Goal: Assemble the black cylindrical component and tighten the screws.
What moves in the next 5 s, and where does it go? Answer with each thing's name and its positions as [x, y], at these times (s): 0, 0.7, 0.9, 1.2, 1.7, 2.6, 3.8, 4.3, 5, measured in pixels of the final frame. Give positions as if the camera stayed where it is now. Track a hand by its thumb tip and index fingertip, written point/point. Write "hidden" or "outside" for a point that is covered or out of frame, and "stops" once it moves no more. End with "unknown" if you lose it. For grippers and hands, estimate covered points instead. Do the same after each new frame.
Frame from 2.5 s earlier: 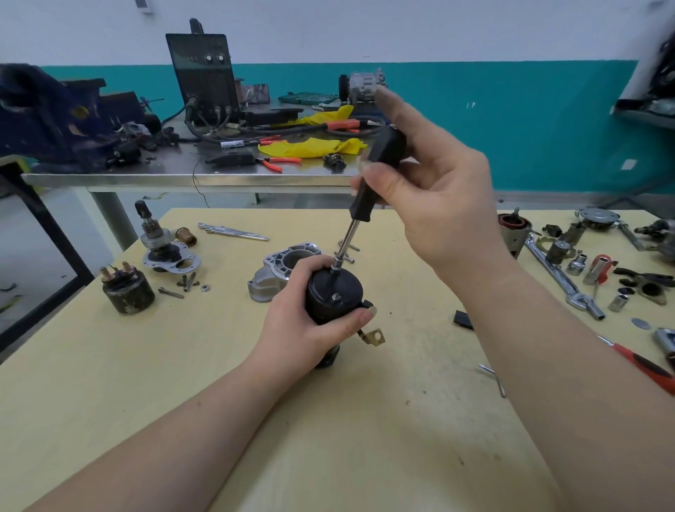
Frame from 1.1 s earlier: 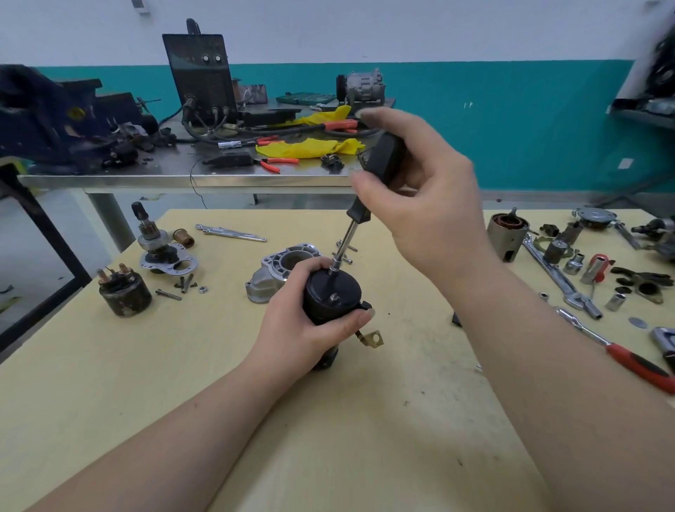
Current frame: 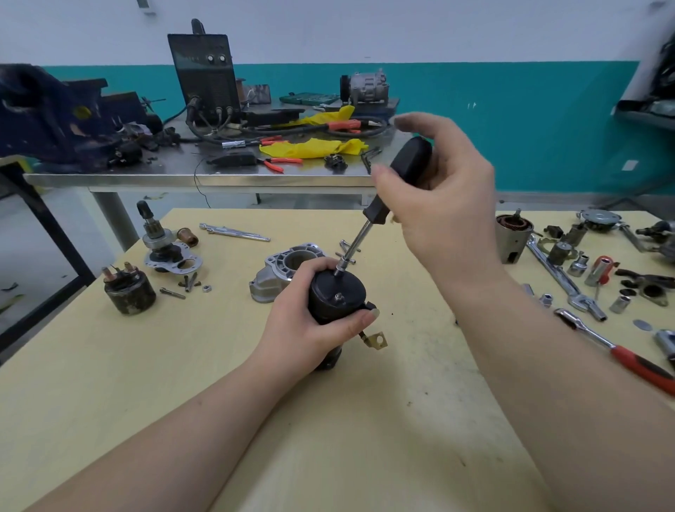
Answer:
black-handled nut driver: [381, 203] [369, 200] [368, 200] [376, 203] [374, 203] [368, 199] [359, 213] stops
left hand: [376, 314]/[346, 264] [376, 314]/[346, 264] [376, 313]/[345, 263] [375, 314]/[345, 266] [375, 313]/[347, 267] [377, 316]/[346, 265] [369, 308]/[335, 266] [369, 297]/[329, 263] [368, 301]/[329, 264]
right hand: [379, 168]/[392, 126] [372, 168]/[374, 117] [369, 166]/[372, 125] [371, 164]/[379, 139] [371, 172]/[374, 134] [376, 182]/[375, 127] [374, 188]/[364, 141] [361, 169]/[380, 138] [376, 182]/[364, 136]

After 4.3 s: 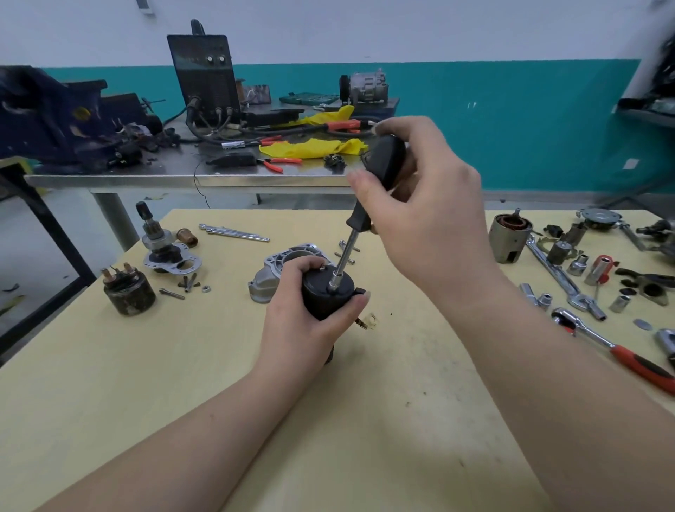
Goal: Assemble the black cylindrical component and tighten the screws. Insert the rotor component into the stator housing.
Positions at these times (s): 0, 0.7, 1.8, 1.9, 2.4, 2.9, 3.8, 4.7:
black-handled nut driver: [364, 211] [359, 211] [353, 213] [360, 210] [355, 198] [563, 283] [549, 323] [499, 295]
black cylindrical motor body: [326, 306] [325, 307] [324, 307] [326, 308] [322, 303] [333, 306] [344, 309] [347, 309]
left hand: [367, 297]/[327, 263] [366, 301]/[327, 265] [364, 307]/[331, 265] [366, 306]/[332, 266] [358, 303]/[332, 258] [357, 301]/[330, 258] [366, 324]/[338, 257] [371, 325]/[337, 258]
right hand: [358, 169]/[377, 138] [373, 182]/[360, 136] [350, 185]/[348, 152] [357, 179]/[361, 151] [334, 234]/[327, 206] [562, 298]/[555, 274] [577, 346]/[561, 320] [509, 311]/[499, 305]

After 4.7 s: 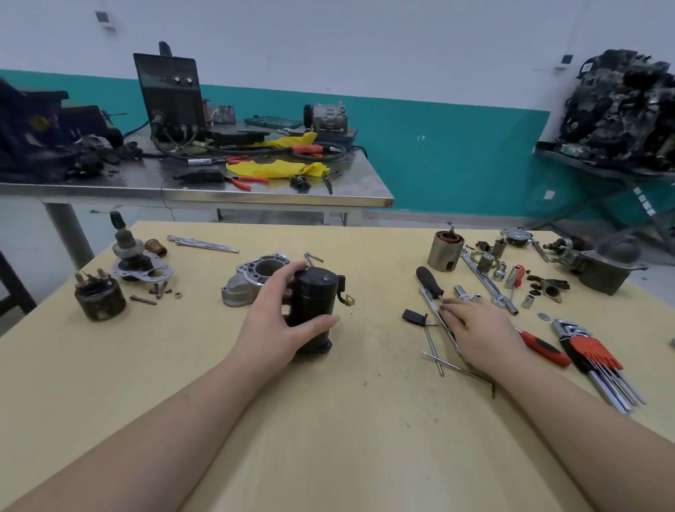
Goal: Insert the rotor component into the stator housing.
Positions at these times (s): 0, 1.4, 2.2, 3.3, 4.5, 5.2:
black cylindrical motor body: [313, 306] [187, 271] [213, 246] stops
black solenoid with copper terminals: [100, 298] [96, 294] [78, 298] [167, 341] [239, 343] [239, 343]
pinion shaft assembly with metal plate: [133, 255] [133, 255] [133, 255] [205, 222] [304, 308] [305, 310]
left hand: [335, 318]/[306, 261] [129, 300]/[80, 258] [106, 297]/[60, 265] [185, 362]/[172, 300] [162, 296]/[156, 290] [161, 293]/[155, 291]
right hand: [446, 308]/[438, 304] [150, 248]/[184, 222] [183, 223]/[210, 209] [193, 178]/[192, 193] [299, 290]/[295, 277] [301, 291]/[297, 283]

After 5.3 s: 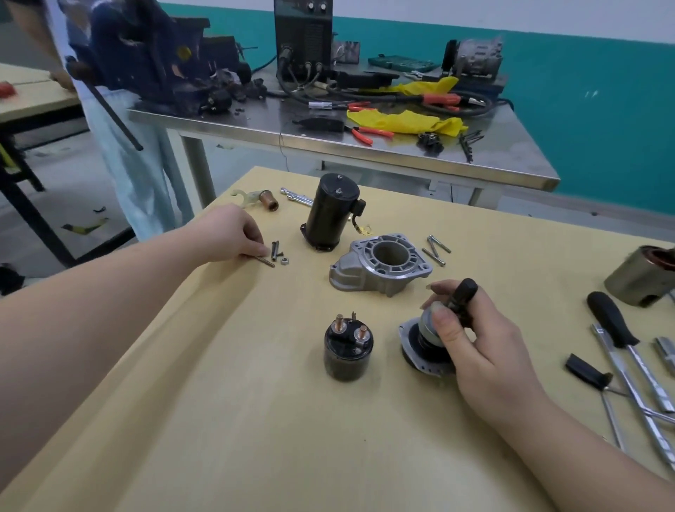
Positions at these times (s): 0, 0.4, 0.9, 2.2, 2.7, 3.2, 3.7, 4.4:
black solenoid with copper terminals: [348, 349] [348, 349] [348, 349] [348, 349] [348, 349] [348, 349] [367, 323] [375, 327]
pinion shaft assembly with metal plate: [437, 329] [436, 331] [434, 331] [443, 314] [448, 321] [445, 317] [500, 284] [480, 338]
left hand: [267, 253]/[260, 252] [275, 226]/[271, 234] [285, 251]/[282, 250] [437, 371]/[446, 367] [274, 275]/[250, 249] [295, 276]/[280, 243] [394, 323]/[367, 279] [409, 358]/[379, 310]
right hand: [442, 307]/[431, 290] [443, 306]/[433, 289] [442, 306]/[433, 293] [486, 335]/[485, 316] [489, 340]/[493, 304] [448, 322]/[451, 313] [506, 302]/[482, 294] [517, 300]/[440, 319]

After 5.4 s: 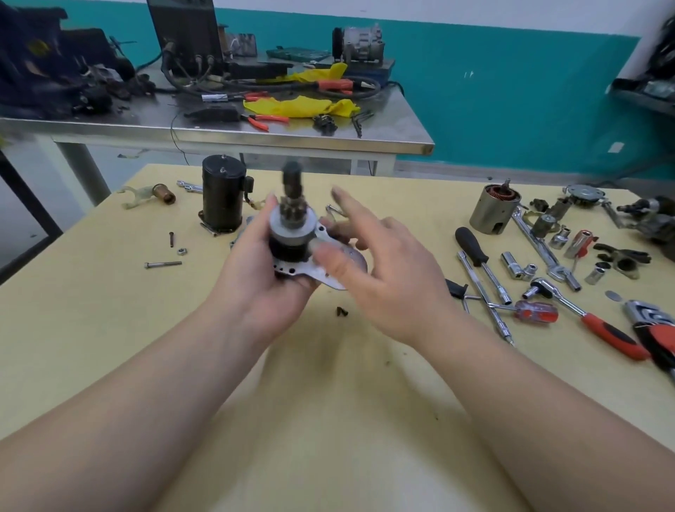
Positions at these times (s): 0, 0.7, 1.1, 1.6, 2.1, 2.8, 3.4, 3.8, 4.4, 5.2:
black solenoid with copper terminals: hidden hidden hidden hidden [230, 259] [230, 259] [230, 259] [250, 248] [272, 234] [274, 229]
pinion shaft assembly with metal plate: [295, 234] [259, 236] [276, 257] [275, 258] [290, 265] [301, 270] [315, 276] [339, 285] [328, 326] [305, 363]
small black screw: [344, 312] [342, 307] [344, 294] [346, 273] [327, 287] [337, 276] hidden hidden hidden hidden
left hand: [286, 196]/[325, 209] [267, 215]/[294, 220] [262, 220]/[298, 226] [255, 212]/[293, 228] [267, 216]/[306, 235] [273, 221]/[313, 235] [277, 220]/[308, 228] [276, 214]/[302, 190] [253, 210]/[285, 226] unknown
right hand: [320, 243]/[334, 188] [343, 305]/[343, 303] [344, 303]/[347, 294] [347, 277]/[357, 275] [331, 292]/[327, 284] [338, 281]/[337, 274] [345, 266]/[326, 285] [390, 252]/[385, 254] [371, 274]/[376, 282] [328, 308]/[337, 310]

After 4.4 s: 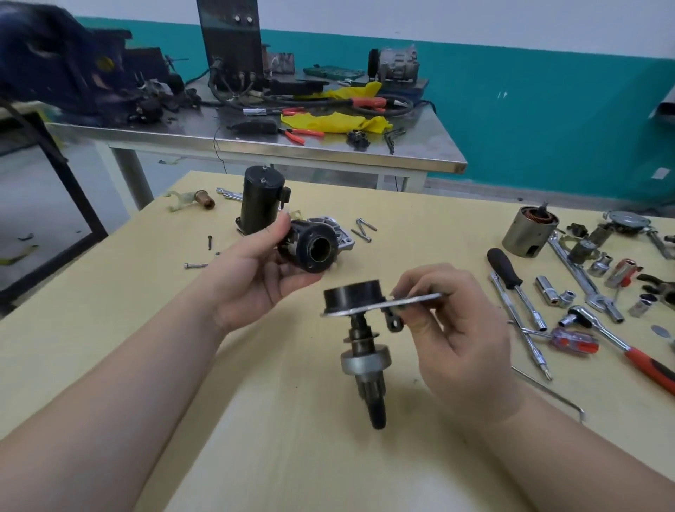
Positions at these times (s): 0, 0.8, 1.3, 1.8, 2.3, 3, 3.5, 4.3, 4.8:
black solenoid with copper terminals: [309, 244] [312, 239] [314, 236] [330, 243] [337, 251] [331, 243] [307, 260] [327, 248] [330, 239]
pinion shaft assembly with metal plate: [363, 338] [337, 373] [336, 378] [336, 379] [335, 381] [334, 380] [332, 379] [333, 375] [323, 383]
right hand: [408, 289]/[413, 298] [363, 320]/[371, 322] [358, 323]/[365, 324] [359, 325]/[365, 325] [357, 326]/[363, 324] [357, 327]/[363, 325] [355, 329]/[361, 325] [344, 330]/[350, 324] [328, 343]/[340, 333]

